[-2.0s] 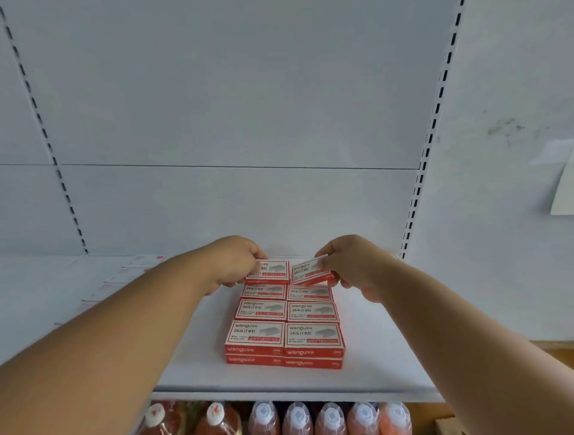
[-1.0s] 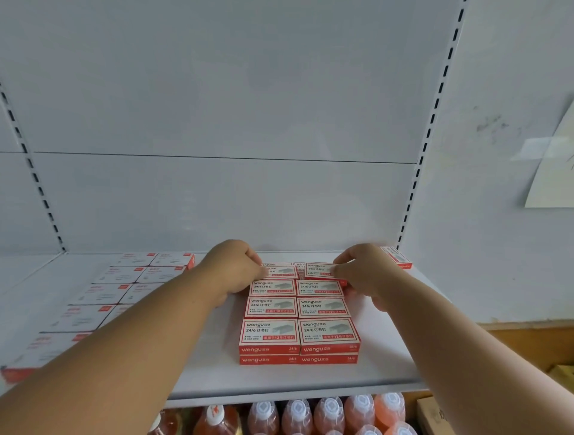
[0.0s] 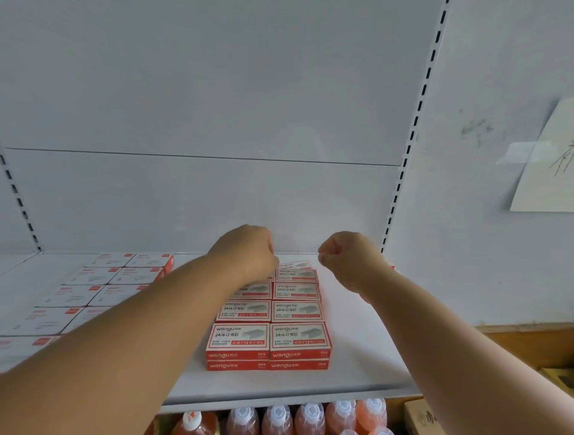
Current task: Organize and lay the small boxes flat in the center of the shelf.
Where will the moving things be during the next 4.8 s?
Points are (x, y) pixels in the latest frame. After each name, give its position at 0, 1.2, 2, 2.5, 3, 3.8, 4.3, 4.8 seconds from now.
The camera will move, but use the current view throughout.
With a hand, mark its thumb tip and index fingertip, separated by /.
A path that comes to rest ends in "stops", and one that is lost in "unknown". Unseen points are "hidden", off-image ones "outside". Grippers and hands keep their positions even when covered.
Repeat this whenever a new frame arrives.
small red and white staple box: hidden (362, 253) (260, 227) (254, 255) (254, 253) (251, 259) stops
small red and white staple box: hidden (389, 251) (315, 238) (296, 261) (291, 262) stops
left hand: (269, 256)/(272, 254) (362, 263)/(359, 240) (252, 223)/(261, 212) (249, 248)/(257, 246) (247, 237)/(258, 235) (243, 252)/(260, 248) (252, 243)/(265, 244) (234, 235)/(240, 242)
right hand: (326, 255)/(322, 256) (386, 263)/(380, 245) (325, 240)/(313, 231) (301, 257)/(302, 264) (279, 240)/(274, 247) (291, 241)/(291, 251) (291, 239)/(286, 246) (301, 237)/(289, 258)

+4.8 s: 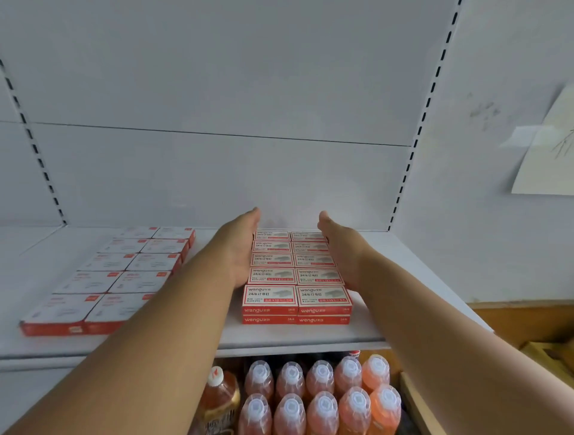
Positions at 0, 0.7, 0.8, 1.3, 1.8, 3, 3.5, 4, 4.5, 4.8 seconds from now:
left hand: (259, 208)/(261, 216) (267, 262)/(267, 249) (278, 306)/(273, 269) (279, 309)/(275, 278) (280, 312)/(274, 275) (264, 305)/(263, 270) (269, 304)/(267, 266) (258, 300)/(258, 279) (264, 306)/(258, 282) (268, 308)/(262, 282)
right hand: (319, 212)/(307, 232) (332, 264)/(332, 253) (325, 312)/(328, 279) (331, 310)/(328, 292) (328, 310)/(330, 295) (337, 302)/(335, 275) (338, 302)/(336, 277) (345, 298)/(343, 287) (341, 302)/(345, 291) (343, 305)/(346, 296)

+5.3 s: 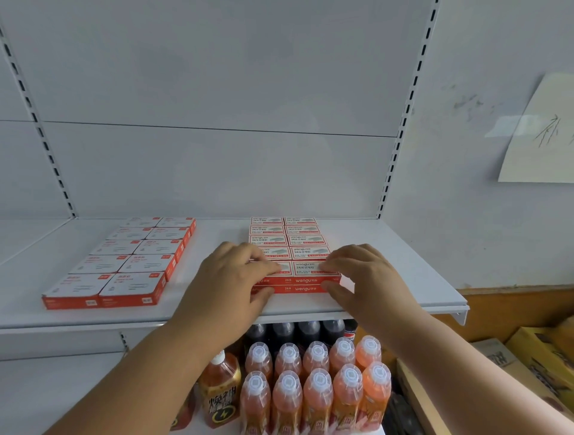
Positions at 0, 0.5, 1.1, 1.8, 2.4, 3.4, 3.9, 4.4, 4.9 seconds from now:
left hand: (274, 289)/(279, 259) (274, 268)/(272, 235) (253, 247)/(253, 245) (284, 283)/(286, 247) (278, 260)/(277, 237) (254, 228)/(242, 248) (252, 224)/(241, 248) (257, 230)/(247, 253) (255, 215)/(240, 234)
right hand: (324, 283)/(318, 266) (327, 255)/(323, 244) (327, 246)/(324, 258) (318, 286)/(311, 262) (315, 265)/(311, 254) (313, 234)/(326, 238) (318, 226)/(331, 237) (315, 231)/(328, 240) (319, 213)/(330, 228)

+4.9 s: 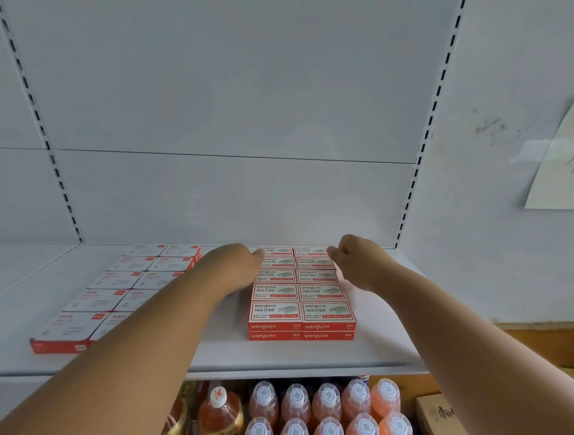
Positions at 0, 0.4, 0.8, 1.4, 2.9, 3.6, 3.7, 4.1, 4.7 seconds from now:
left hand: (262, 246)/(246, 264) (265, 252)/(254, 275) (263, 252)/(253, 275) (252, 241)/(254, 255) (285, 244)/(287, 249) (290, 245)/(290, 251) (289, 245)/(291, 252) (289, 245)/(293, 249) (290, 245)/(295, 247)
right hand: (331, 245)/(343, 262) (325, 252)/(333, 258) (322, 254)/(329, 259) (330, 244)/(327, 256) (302, 247)/(298, 250) (301, 247)/(297, 250) (301, 247)/(296, 249) (301, 245)/(295, 250) (307, 248)/(300, 245)

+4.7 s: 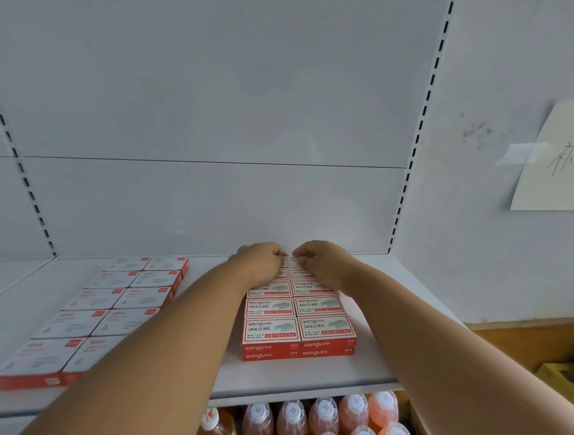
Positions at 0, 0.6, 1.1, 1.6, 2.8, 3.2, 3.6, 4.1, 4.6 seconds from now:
left hand: (282, 254)/(288, 256) (296, 348)/(296, 284) (295, 341)/(294, 283) (268, 345)/(259, 306) (255, 292)/(249, 298) (250, 277)/(241, 290) (255, 280)/(251, 287) (260, 253)/(254, 249) (274, 261)/(271, 250)
right hand: (301, 256)/(293, 253) (305, 345)/(299, 282) (300, 341)/(296, 284) (329, 344)/(336, 307) (330, 289)/(335, 296) (331, 278)/(341, 290) (327, 277)/(337, 291) (313, 246)/(317, 246) (297, 254)/(302, 274)

